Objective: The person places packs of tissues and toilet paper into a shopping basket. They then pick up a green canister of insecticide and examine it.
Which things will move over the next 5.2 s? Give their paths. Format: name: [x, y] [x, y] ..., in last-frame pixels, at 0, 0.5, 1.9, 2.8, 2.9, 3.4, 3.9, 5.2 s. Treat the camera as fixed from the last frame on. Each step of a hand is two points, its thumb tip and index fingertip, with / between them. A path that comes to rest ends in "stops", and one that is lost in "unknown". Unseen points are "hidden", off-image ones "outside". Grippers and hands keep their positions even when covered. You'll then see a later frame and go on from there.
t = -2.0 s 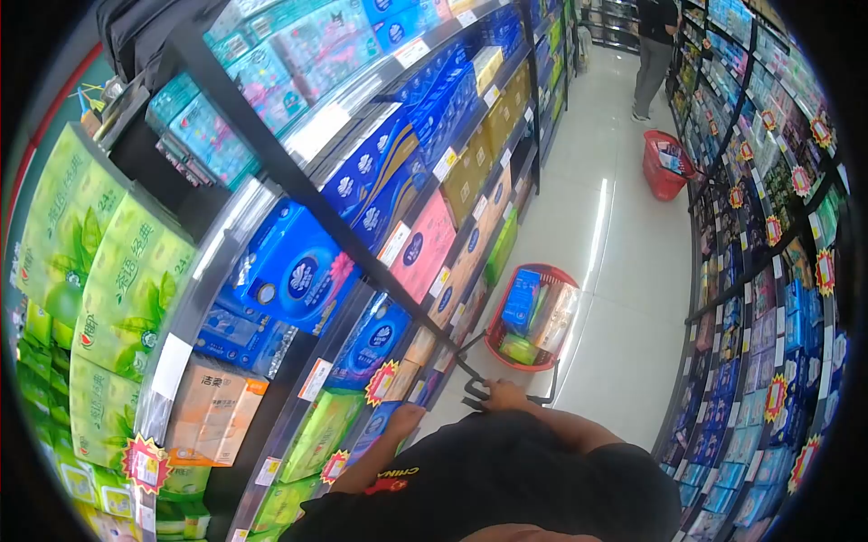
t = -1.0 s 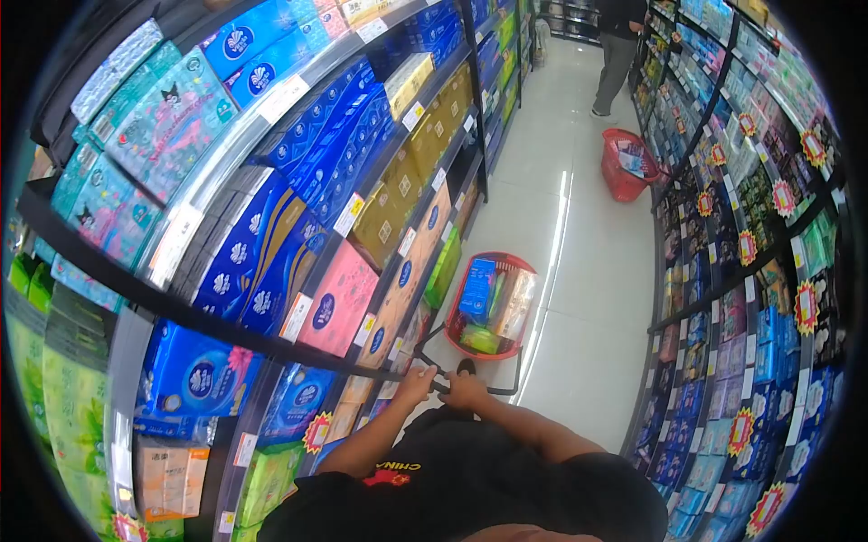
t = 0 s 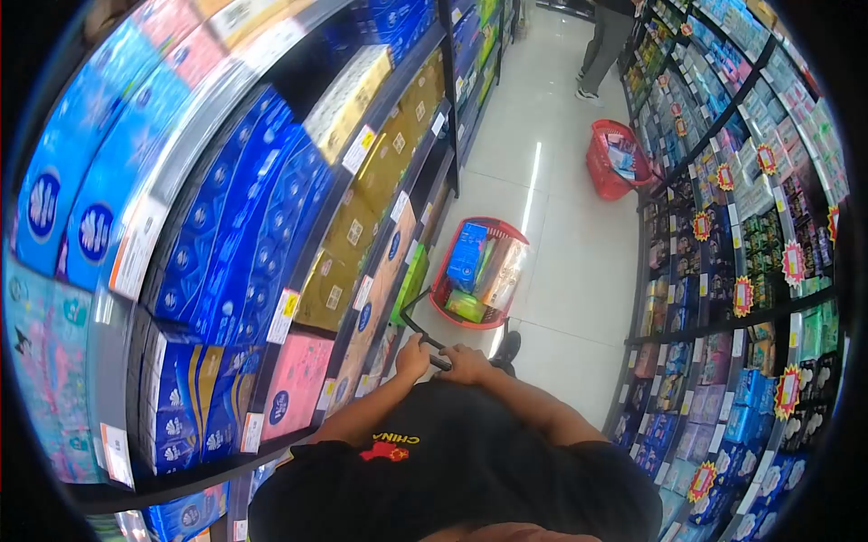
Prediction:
red wheeled shopping basket with tissue packs: [480, 272] [531, 211] [523, 111] [538, 64] [533, 59] [523, 50] [530, 41] [524, 1]
left hand: [425, 344]/[420, 335] [475, 295]/[466, 294] [480, 165]/[477, 171] [483, 149]/[480, 162] [481, 150]/[479, 162] [469, 104]/[467, 114] [478, 116]/[482, 120] outside
right hand: [439, 379]/[443, 353] [500, 316]/[498, 298] [495, 175]/[497, 171] [521, 109]/[522, 109] [522, 103]/[522, 103] [527, 87]/[526, 85] [527, 75]/[525, 75] [499, 7]/[494, 6]

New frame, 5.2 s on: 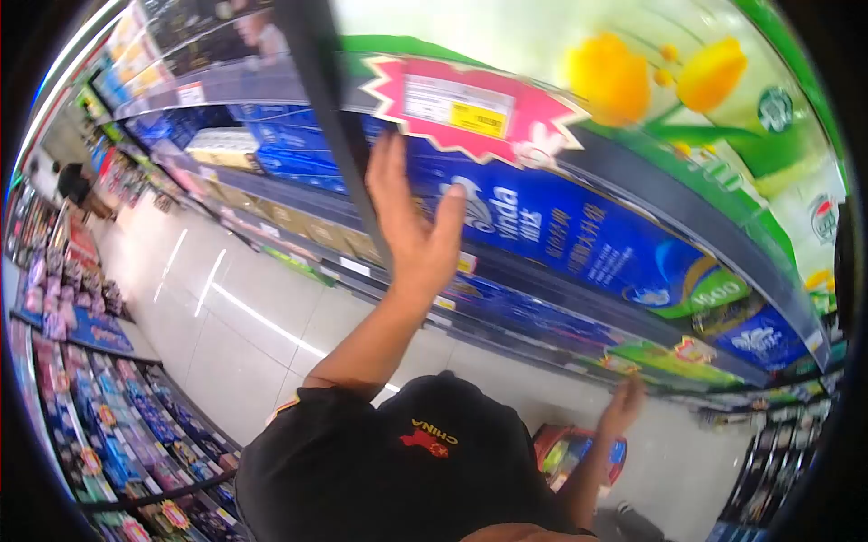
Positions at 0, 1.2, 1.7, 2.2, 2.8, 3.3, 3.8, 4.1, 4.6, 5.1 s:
blue and green Vinda 1600 toilet paper pack: [570, 241] [571, 232] [564, 252] [568, 281] [561, 298] [554, 303] [556, 305] [554, 305] [558, 299] [562, 302]
left hand: [454, 190]/[398, 137] [434, 173]/[392, 154] [371, 235]/[370, 204] [344, 280]/[366, 243] [374, 289]/[369, 265] [394, 295]/[376, 271] [386, 296]/[374, 273] [391, 294]/[377, 272] [378, 291]/[384, 263] [392, 292]/[394, 261]
right hand: [625, 385]/[633, 375] [717, 307]/[729, 287] [736, 369]/[733, 336] [706, 392]/[706, 362] [684, 396]/[685, 371] [682, 394]/[678, 368] [686, 391]/[679, 363] [687, 386]/[676, 358] stops

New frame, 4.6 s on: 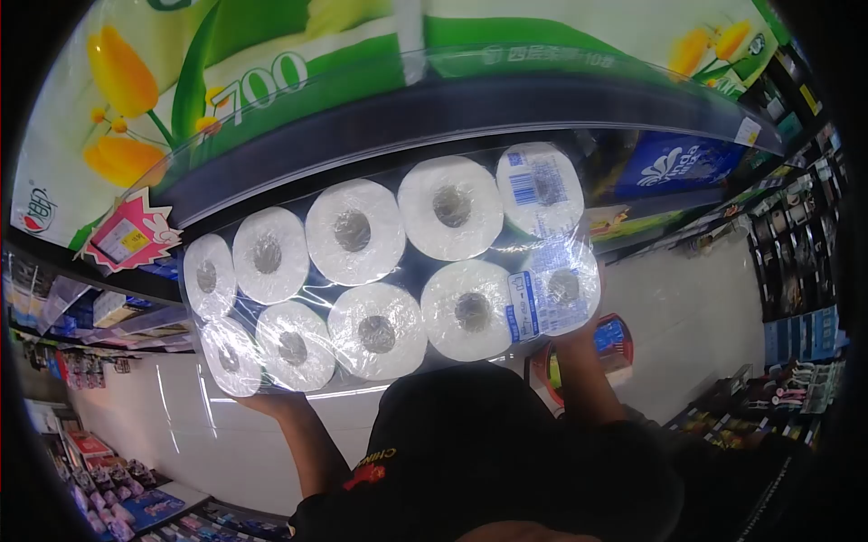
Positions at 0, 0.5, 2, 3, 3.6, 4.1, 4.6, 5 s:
blue and green Vinda 1600 toilet paper pack: [373, 275] [371, 275] [368, 266] [372, 266] [346, 223] [349, 201] [363, 210] [363, 205]
left hand: [224, 366]/[223, 338] [224, 365]/[221, 336] [220, 357]/[211, 338] [176, 383]/[185, 341] [180, 351]/[172, 317] [179, 289]/[161, 280] [170, 262]/[162, 254] [195, 289]/[165, 284]
right hand: [597, 264]/[565, 241] [597, 265]/[564, 241] [603, 263]/[576, 237] [610, 251]/[587, 218] [599, 227]/[586, 185] [569, 173]/[571, 146] [567, 173]/[573, 138] [556, 221]/[573, 184]

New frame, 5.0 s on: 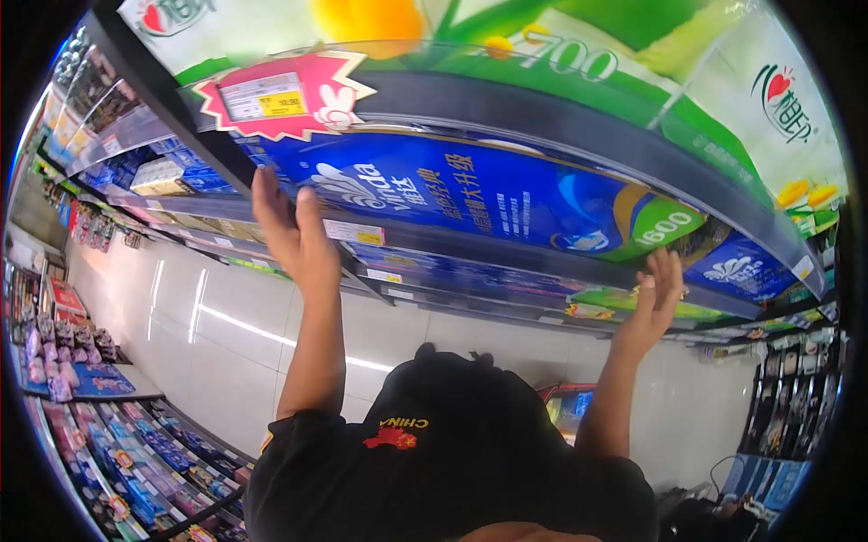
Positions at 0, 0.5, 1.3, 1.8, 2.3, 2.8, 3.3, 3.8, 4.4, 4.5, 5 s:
red wheeled shopping basket with tissue packs: [570, 412] [586, 412] [580, 413] [614, 420] [653, 429] [667, 426] [693, 402] [704, 400] [719, 393] stops
left hand: [302, 192]/[264, 171] [460, 322]/[461, 309] [454, 361]/[460, 347] [511, 382]/[515, 368] [562, 403]/[564, 389] [564, 382]/[559, 373] [596, 339]/[584, 340] [593, 338]/[582, 338] [691, 347]/[683, 345] [707, 340]/[700, 338] [764, 295]/[759, 284]
right hand: [651, 277]/[672, 253] [518, 389]/[534, 384] [476, 435]/[478, 433] [506, 443]/[508, 442] [558, 428]/[561, 427] [579, 452]/[578, 447] [640, 431]/[635, 432] [646, 419]/[643, 419] [665, 409]/[664, 415] [666, 406]/[663, 413] [723, 349]/[721, 345]

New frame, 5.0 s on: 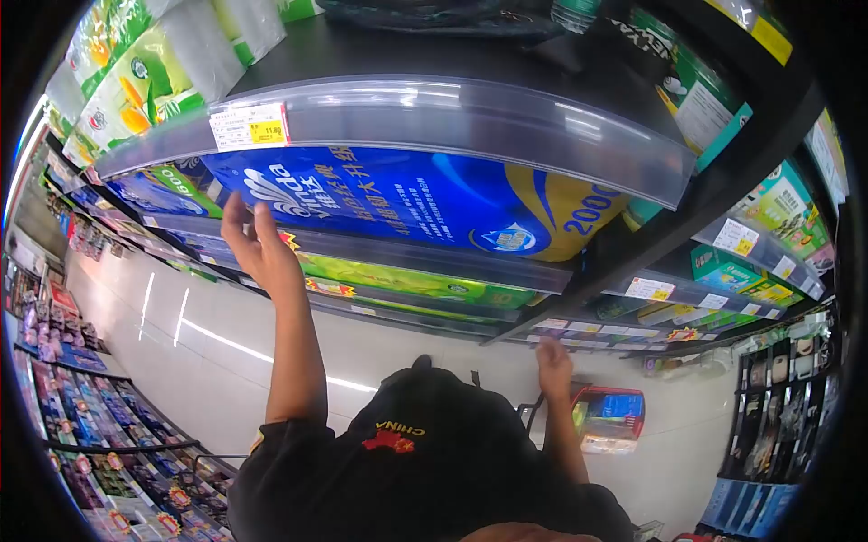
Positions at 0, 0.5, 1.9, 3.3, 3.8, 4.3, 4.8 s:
blue and gold Vinda 2000 toilet paper pack: [414, 203] [395, 200] [370, 248] [391, 251] [398, 248] stops
left hand: [259, 205]/[238, 194] [203, 165]/[193, 156] [162, 259]/[192, 218] [198, 261]/[208, 241] [200, 260]/[212, 238] stops
right hand: [541, 349]/[544, 343] [572, 250]/[622, 214] [628, 349]/[619, 294] [592, 336]/[586, 302] [589, 331]/[586, 303] [586, 334]/[579, 302] unknown

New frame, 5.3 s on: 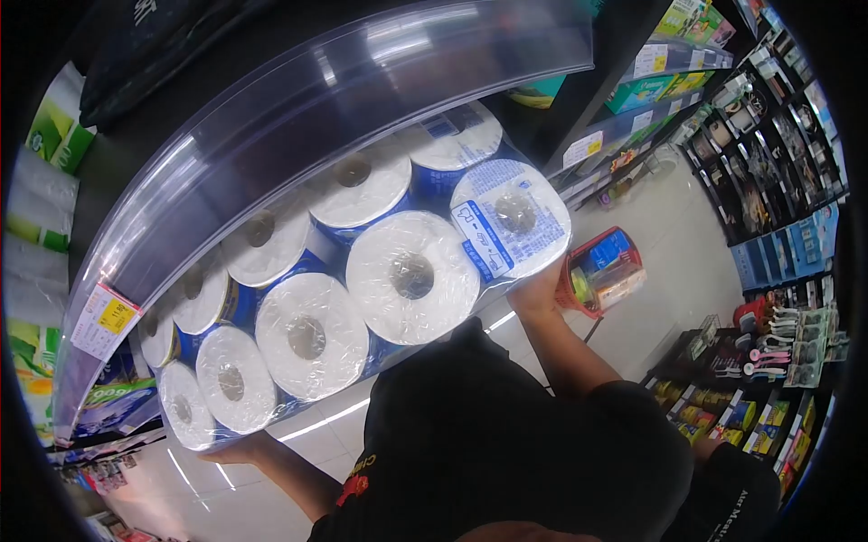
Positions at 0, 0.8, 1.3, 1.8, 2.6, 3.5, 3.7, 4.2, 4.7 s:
blue and gold Vinda 2000 toilet paper pack: [325, 271] [324, 271] [324, 271] [322, 271] [296, 286] [303, 281] stops
right hand: [554, 236]/[526, 211] [549, 234]/[528, 207] [549, 234]/[531, 207] [551, 232]/[527, 208] [530, 238]/[530, 212] [552, 230]/[529, 206] stops

